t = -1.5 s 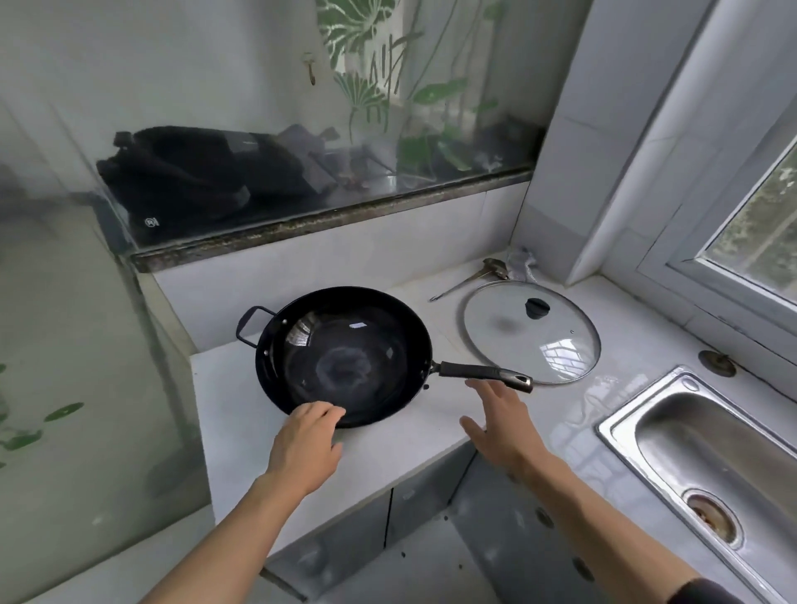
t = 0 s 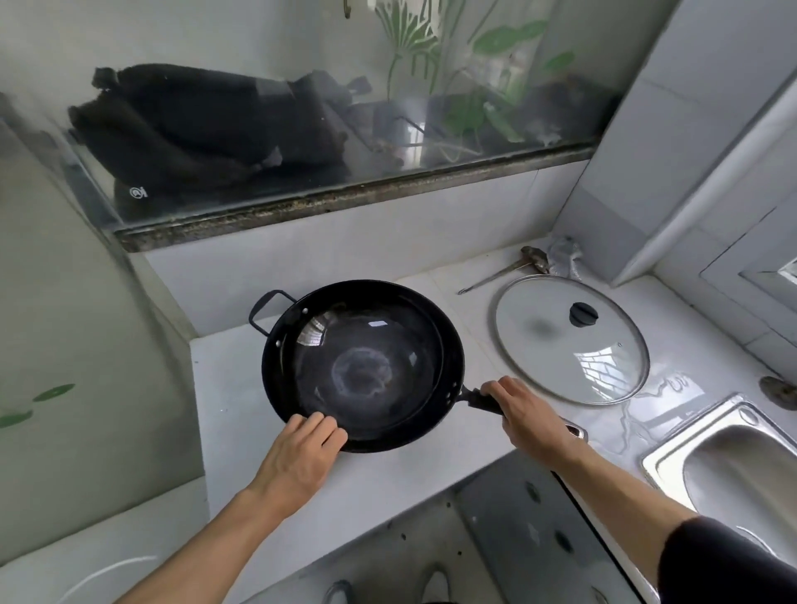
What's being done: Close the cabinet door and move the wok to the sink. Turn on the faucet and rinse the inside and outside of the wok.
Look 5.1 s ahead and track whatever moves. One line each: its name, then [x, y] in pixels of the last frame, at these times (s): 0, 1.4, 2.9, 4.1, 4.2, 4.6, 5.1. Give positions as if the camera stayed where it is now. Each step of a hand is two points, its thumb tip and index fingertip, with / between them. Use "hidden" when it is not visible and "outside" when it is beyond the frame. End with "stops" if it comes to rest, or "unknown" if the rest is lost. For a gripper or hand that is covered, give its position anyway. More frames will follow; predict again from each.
black wok: [362, 365] outside outside outside outside outside outside
left hand: [316, 449]/[329, 451] outside [765, 547]/[777, 553] outside outside outside [772, 487]/[789, 465]
right hand: [514, 415]/[485, 395] outside outside outside outside outside outside

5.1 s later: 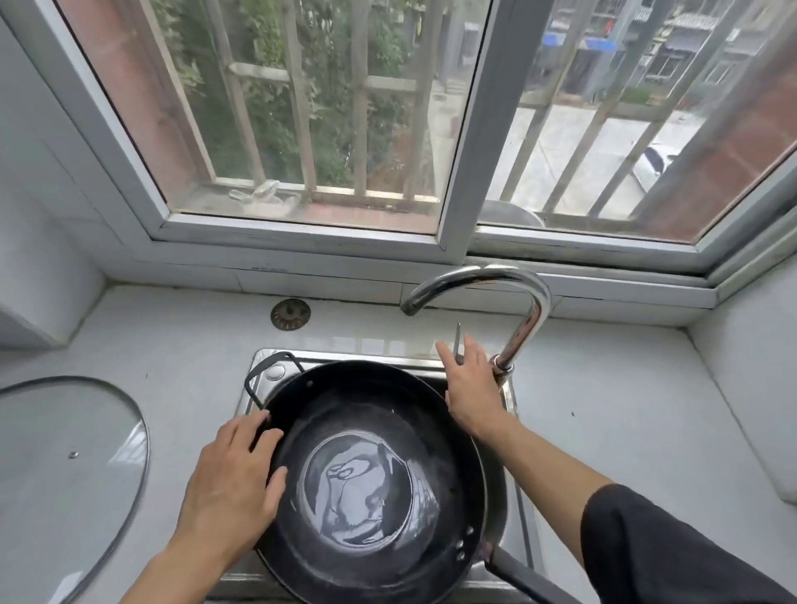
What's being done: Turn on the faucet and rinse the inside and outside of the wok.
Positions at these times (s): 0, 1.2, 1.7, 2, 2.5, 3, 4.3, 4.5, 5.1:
black wok: [371, 486] [367, 485] [368, 488] [369, 486] [361, 486] [360, 486] [390, 478] [408, 474] [437, 475]
chrome faucet lever: [458, 345] [446, 341] [440, 348] [440, 389] [440, 389] [440, 389] [440, 389] [440, 389] hidden
left hand: [275, 490]/[273, 449] [268, 476]/[262, 437] [268, 486]/[264, 441] [270, 479]/[266, 443] [265, 409]/[278, 387] [252, 400]/[299, 366] [273, 453]/[309, 388] [282, 451]/[322, 385] [318, 460]/[352, 387]
right hand: [464, 392]/[444, 344] [472, 389]/[446, 353] [452, 401]/[442, 360] [463, 468]/[464, 419] [481, 580]/[473, 514] [490, 570]/[474, 509] [556, 522]/[516, 465] [577, 517]/[536, 462] [638, 525]/[581, 468]

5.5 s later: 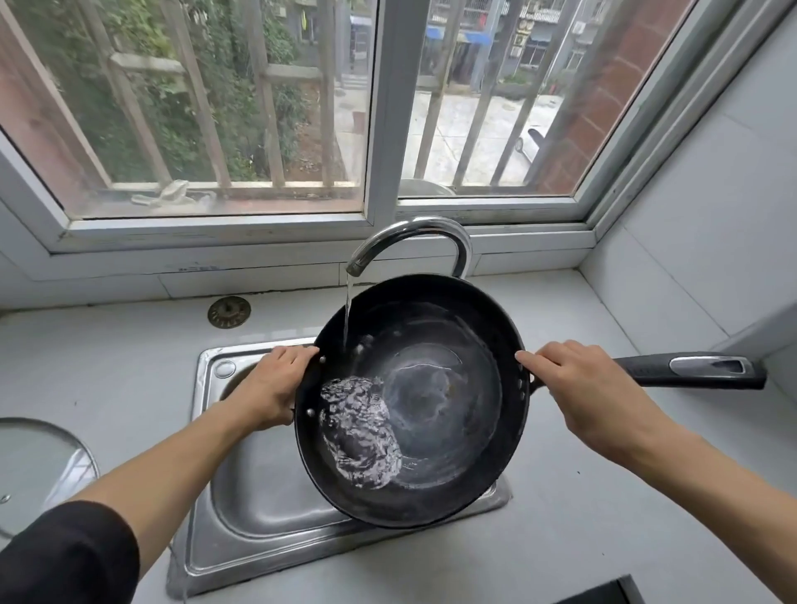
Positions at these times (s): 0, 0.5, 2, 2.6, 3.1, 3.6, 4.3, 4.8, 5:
black wok: [412, 401] [421, 406] [399, 364] [367, 344] [322, 342] [286, 353] [234, 336] [222, 342] [237, 372]
left hand: [298, 419]/[316, 350] [330, 423]/[338, 355] [294, 359]/[297, 303] [250, 355]/[257, 286] [189, 367]/[202, 288] [127, 390]/[149, 303] [51, 394]/[77, 293] [31, 407]/[54, 302] [46, 440]/[81, 331]
right hand: [582, 399]/[529, 363] [596, 387]/[532, 370] [548, 429]/[504, 383] [506, 403]/[474, 364] [457, 387]/[437, 349] [416, 378]/[403, 342] [381, 354]/[363, 317] [373, 357]/[356, 319] [386, 368]/[364, 329]

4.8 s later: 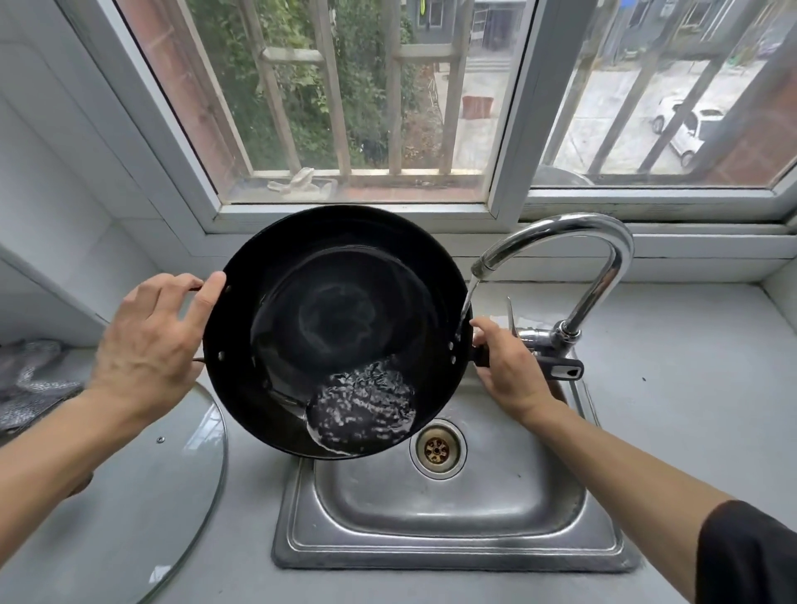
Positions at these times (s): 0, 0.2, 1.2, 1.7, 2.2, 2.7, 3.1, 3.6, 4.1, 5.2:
black wok: [337, 331] [348, 363] [380, 459] [433, 465] [474, 474] [484, 471] [437, 458] [392, 452] [390, 436] [477, 439]
left hand: [183, 371]/[206, 280] [192, 402]/[224, 308] [231, 475]/[273, 379] [283, 486]/[326, 406] [322, 499]/[364, 431] [329, 493]/[373, 442] [278, 484]/[326, 438] [225, 485]/[274, 436] [226, 462]/[264, 407] [348, 456]/[361, 371]
right hand: [484, 365]/[471, 322] [497, 380]/[478, 334] [525, 440]/[499, 389] [592, 439]/[554, 394] [659, 430]/[606, 403] [678, 415]/[624, 395] [592, 415]/[557, 391] [532, 407]/[505, 387] [519, 399]/[496, 378] [643, 414]/[612, 387]

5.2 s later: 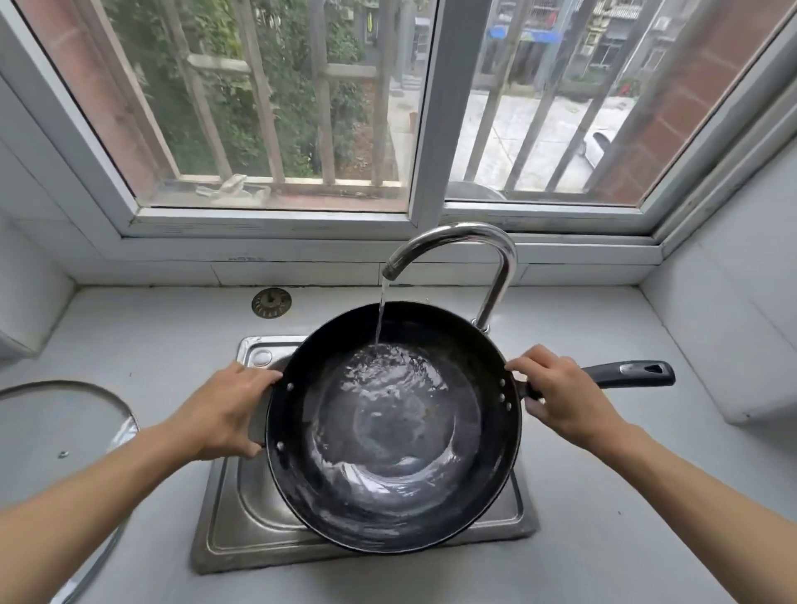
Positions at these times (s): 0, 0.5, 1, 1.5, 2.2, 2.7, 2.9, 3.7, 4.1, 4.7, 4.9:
black wok: [394, 427] [405, 412] [370, 378] [350, 400] [351, 428] [355, 439] [354, 445] [353, 431] [355, 379] [376, 361] [384, 362]
left hand: [270, 453]/[285, 371] [277, 452]/[290, 374] [255, 423]/[256, 340] [214, 443]/[229, 358] [224, 434]/[226, 416] [222, 455]/[222, 436] [216, 467]/[219, 446] [215, 454]/[216, 439] [224, 399]/[225, 382] [253, 364]/[256, 348] [263, 357]/[267, 342]
right hand: [533, 395]/[508, 374] [549, 402]/[522, 369] [502, 391]/[494, 380] [474, 422]/[467, 414] [474, 455]/[470, 444] [471, 476]/[480, 465] [462, 493]/[481, 475] [459, 471]/[485, 457] [453, 414]/[473, 400] [467, 407]/[486, 395] [473, 412]/[494, 403]

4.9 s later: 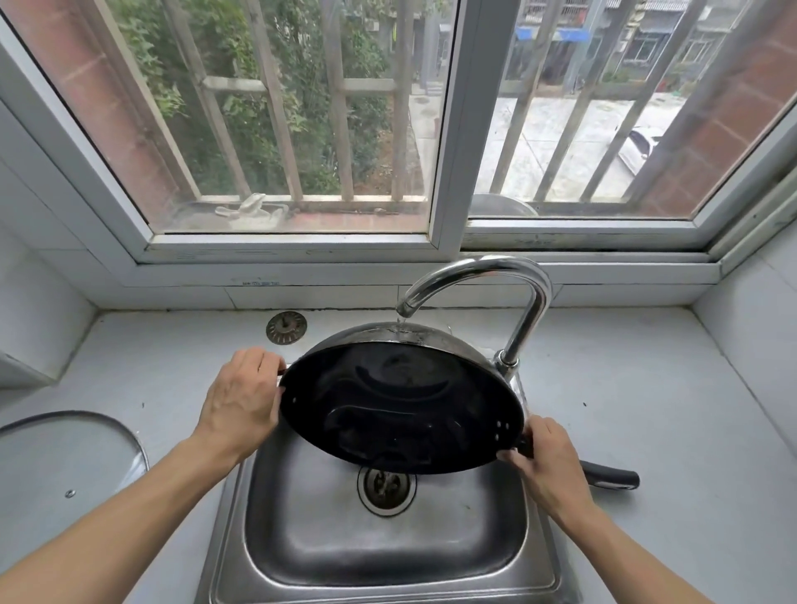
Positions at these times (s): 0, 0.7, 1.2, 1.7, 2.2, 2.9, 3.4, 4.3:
black wok: [401, 400] [446, 406] [432, 407] [378, 401] [341, 400] [336, 405] [374, 402] [375, 458]
left hand: [271, 394]/[274, 379] [320, 361]/[327, 347] [309, 366]/[315, 352] [244, 398]/[244, 382] [204, 423]/[201, 407] [204, 436]/[201, 419] [242, 407]/[242, 392] [235, 476]/[236, 468]
right hand: [500, 456]/[524, 447] [530, 486]/[561, 488] [522, 486]/[551, 489] [485, 451]/[509, 442] [457, 429]/[479, 415] [458, 417]/[477, 399] [488, 436]/[511, 422] [494, 509]/[513, 497]

